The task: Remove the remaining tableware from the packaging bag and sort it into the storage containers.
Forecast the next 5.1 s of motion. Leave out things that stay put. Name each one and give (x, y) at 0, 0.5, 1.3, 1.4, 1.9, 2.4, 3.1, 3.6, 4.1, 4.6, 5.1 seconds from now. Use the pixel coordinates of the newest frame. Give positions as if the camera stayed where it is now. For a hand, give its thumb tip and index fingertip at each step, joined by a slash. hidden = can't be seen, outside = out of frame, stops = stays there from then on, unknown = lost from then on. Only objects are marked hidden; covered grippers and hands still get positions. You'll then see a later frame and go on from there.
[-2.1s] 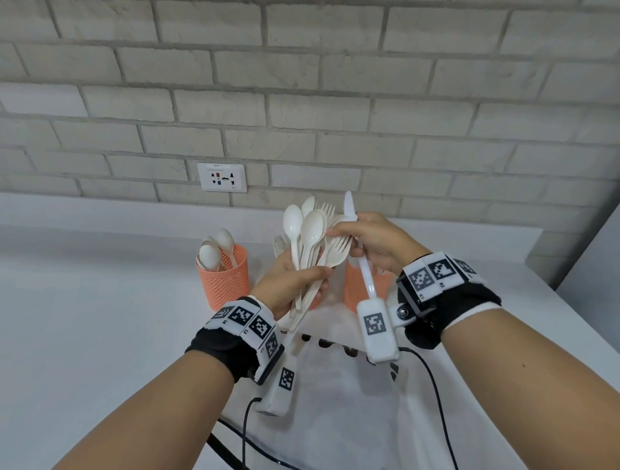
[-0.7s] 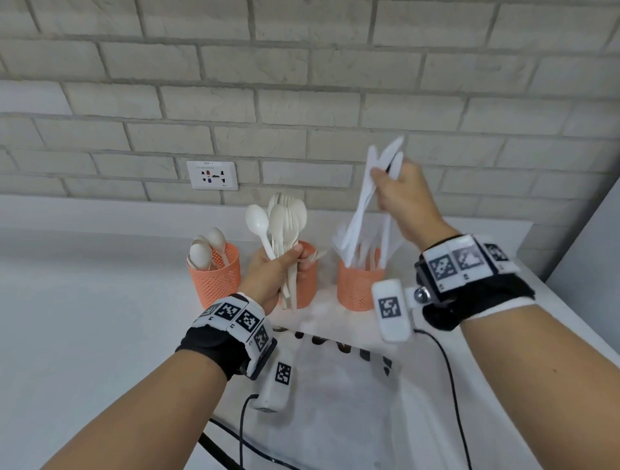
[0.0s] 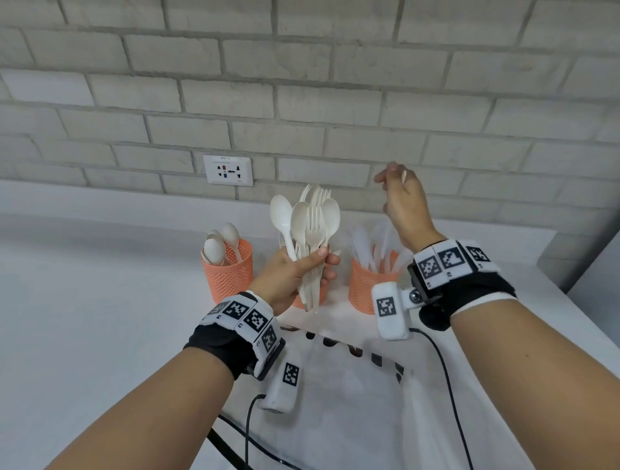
bunch of white plastic cutlery: (308, 240) (302, 244) (276, 254) (273, 250) (264, 245) (245, 238) (237, 241) (241, 247) (241, 235) (243, 209) (229, 245)
few white plastic forks: hidden hidden (362, 200) (329, 230) (306, 245) (330, 208) hidden hidden hidden hidden hidden
left hand: (325, 249)/(333, 247) (319, 248)/(325, 252) (294, 259)/(302, 256) (294, 256)/(300, 252) (285, 250)/(294, 241) (257, 233)/(268, 239) (259, 242)/(260, 258) (263, 274)/(264, 272) (250, 277)/(257, 264) (228, 257)/(204, 230) (220, 255)/(202, 227)
right hand: (390, 163)/(374, 181) (365, 206)/(378, 194) (349, 150)/(345, 163) (288, 214)/(298, 213) (296, 219)/(291, 228) (327, 188)/(328, 178) (246, 218)/(253, 207) (235, 232)/(232, 226) (215, 225)/(221, 190) (227, 196)/(251, 172) (242, 204)/(240, 200)

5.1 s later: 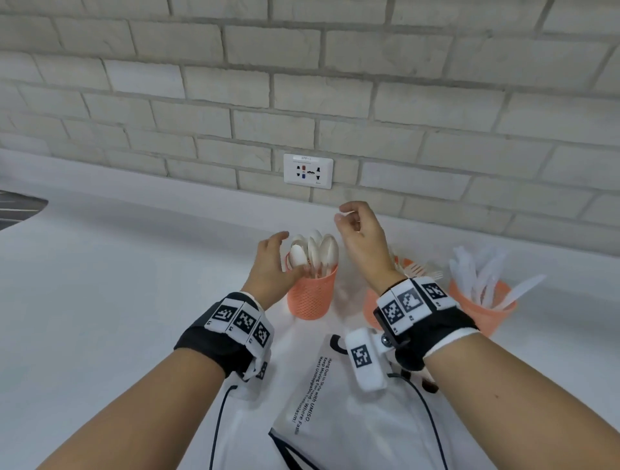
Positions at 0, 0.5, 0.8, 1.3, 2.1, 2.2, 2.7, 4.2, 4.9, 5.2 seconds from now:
translucent zip packaging bag: (373, 412) (379, 424) (394, 403) (407, 399) (403, 389) (405, 391) (400, 377) (377, 420) (384, 442) (384, 442)
bunch of white plastic cutlery: hidden hidden hidden outside (382, 413) (383, 414) (386, 408) (576, 334) (537, 331) (521, 323)
left hand: (307, 266)/(288, 233) outside/(361, 417) (347, 435)/(351, 429) (363, 389)/(407, 355) (356, 395)/(409, 359) (355, 393)/(408, 359) (344, 375)/(395, 356) outside (560, 307)/(574, 310) (553, 320)/(552, 313)
right hand: (339, 214)/(337, 210) outside/(373, 419) outside (516, 448)/(498, 442) (402, 460)/(386, 395) (403, 460)/(385, 394) (409, 442)/(384, 391) (532, 334)/(534, 306) (547, 280)/(502, 284) (557, 268)/(475, 284)

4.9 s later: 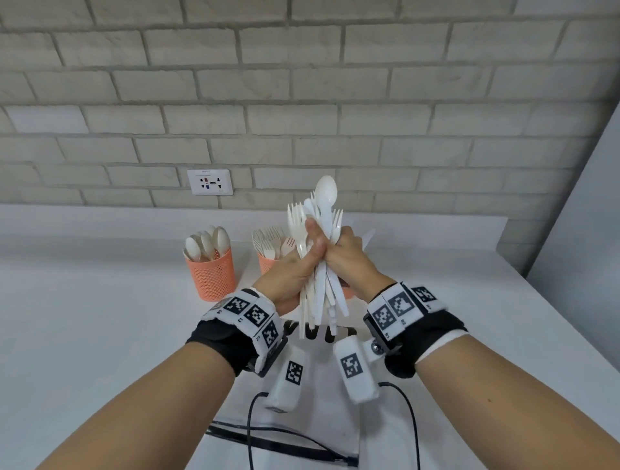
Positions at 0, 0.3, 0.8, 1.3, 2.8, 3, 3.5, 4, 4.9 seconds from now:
bunch of white plastic cutlery: (318, 252) (318, 253) (296, 246) (285, 242) (251, 241) (250, 240) (256, 239) (263, 239) (272, 241)
few white plastic knives: hidden hidden hidden hidden (297, 248) (302, 250) (309, 281) (365, 194) hidden
left hand: (322, 233)/(343, 236) (332, 245)/(342, 244) (315, 236)/(320, 234) (300, 235)/(303, 232) (274, 228)/(273, 229) (272, 222)/(274, 222) (276, 228)/(279, 223) (282, 232)/(287, 234) (290, 255)/(291, 252)
right hand: (301, 215)/(317, 233) (326, 211)/(301, 237) (309, 260)/(308, 238) (309, 257)/(305, 252) (289, 268)/(286, 269) (297, 272)/(293, 278) (300, 284)/(290, 286) (354, 198)/(348, 199) (291, 196)/(284, 201)

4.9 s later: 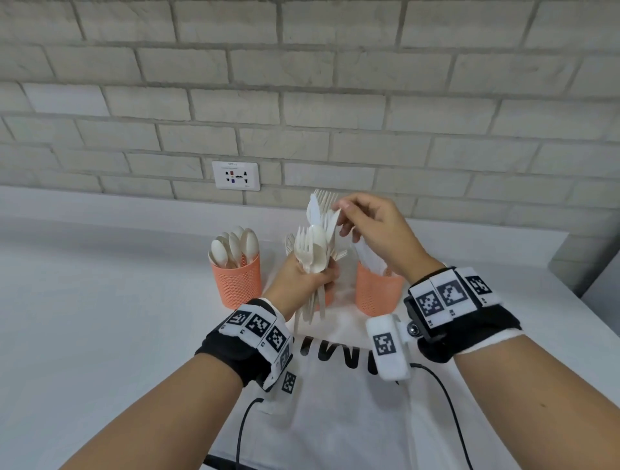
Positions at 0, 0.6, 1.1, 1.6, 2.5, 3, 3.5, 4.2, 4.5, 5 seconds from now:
bunch of white plastic cutlery: (314, 254) (312, 261) (305, 272) (305, 269) (317, 262) (308, 265) (310, 264) (296, 265) (300, 267) (266, 262)
few white plastic knives: hidden hidden (326, 220) (330, 199) (344, 218) (429, 190) (389, 234) hidden hidden hidden
left hand: (334, 271)/(334, 268) (334, 287)/(338, 277) (327, 292)/(334, 287) (332, 286)/(331, 285) (331, 274)/(325, 250) (317, 275)/(314, 260) (324, 277)/(322, 274) (311, 267)/(330, 270) (312, 268)/(332, 268) (284, 254)/(290, 254)
right hand: (341, 204)/(332, 209) (331, 233)/(324, 238) (329, 209)/(327, 206) (334, 201)/(330, 207) (325, 233)/(328, 237) (443, 164)/(437, 171) (378, 233)/(382, 242) (380, 214)/(393, 196) (307, 252)/(302, 254) (319, 218)/(312, 227)

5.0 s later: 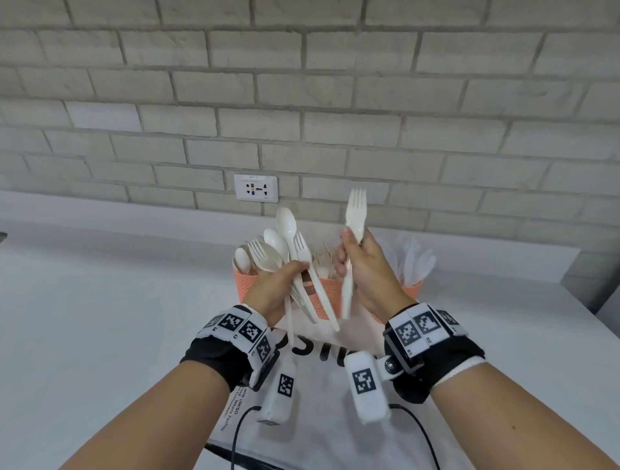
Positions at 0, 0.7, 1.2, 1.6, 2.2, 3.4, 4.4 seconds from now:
bunch of white plastic cutlery: (290, 269) (263, 261) (270, 270) (270, 267) (273, 264) (273, 263) (254, 225)
few white plastic forks: (352, 247) (360, 213) (333, 253) hidden hidden hidden hidden
white plastic fork: hidden hidden hidden (267, 258) (297, 250) hidden hidden
left hand: (307, 262)/(312, 262) (287, 250)/(288, 251) (291, 259)/(303, 256) (297, 262)/(285, 261) (289, 250)/(296, 264) (292, 272)/(278, 246) (263, 277)/(236, 237)
right hand: (342, 229)/(336, 236) (344, 206)/(338, 205) (325, 243)/(323, 240) (284, 230)/(284, 223) (300, 230)/(302, 210) (255, 258)/(264, 245) (249, 213)/(250, 196)

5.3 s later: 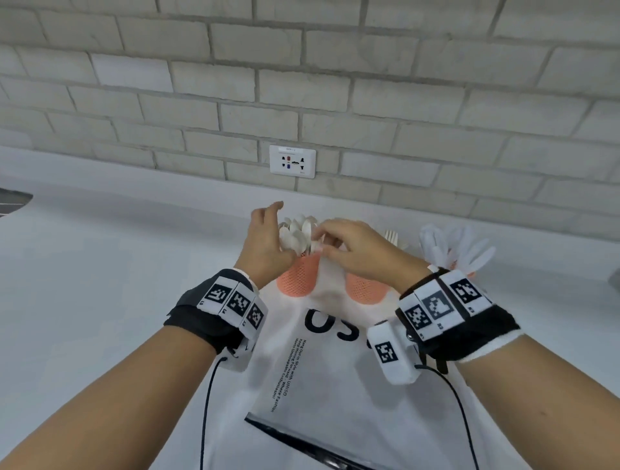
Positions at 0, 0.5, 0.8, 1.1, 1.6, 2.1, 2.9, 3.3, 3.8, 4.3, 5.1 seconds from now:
translucent zip packaging bag: (358, 392) (367, 389) (386, 382) (395, 366) (392, 371) (394, 368) (386, 340) (373, 357) (378, 371) stops
bunch of white plastic cutlery: hidden hidden (388, 420) (388, 420) (375, 381) (365, 369) (396, 403) (512, 408) (494, 335) (477, 301) (449, 288)
left hand: (294, 249)/(281, 204) (321, 446)/(333, 404) (338, 359)/(356, 371) (337, 333)/(379, 303) (344, 350)/(382, 316) (342, 343)/(375, 306) (316, 316)/(353, 284) (340, 377)/(358, 350) (481, 343)/(450, 284) (458, 308)/(454, 280) (438, 296)/(443, 284)
right hand: (316, 244)/(309, 238) (383, 453)/(369, 422) (447, 351)/(433, 338) (410, 391)/(374, 358) (361, 361)/(376, 329) (358, 388)/(364, 341) (388, 395)/(381, 363) (452, 381)/(452, 363) (423, 308)/(415, 286) (421, 277)/(410, 262) (442, 245)/(408, 253)

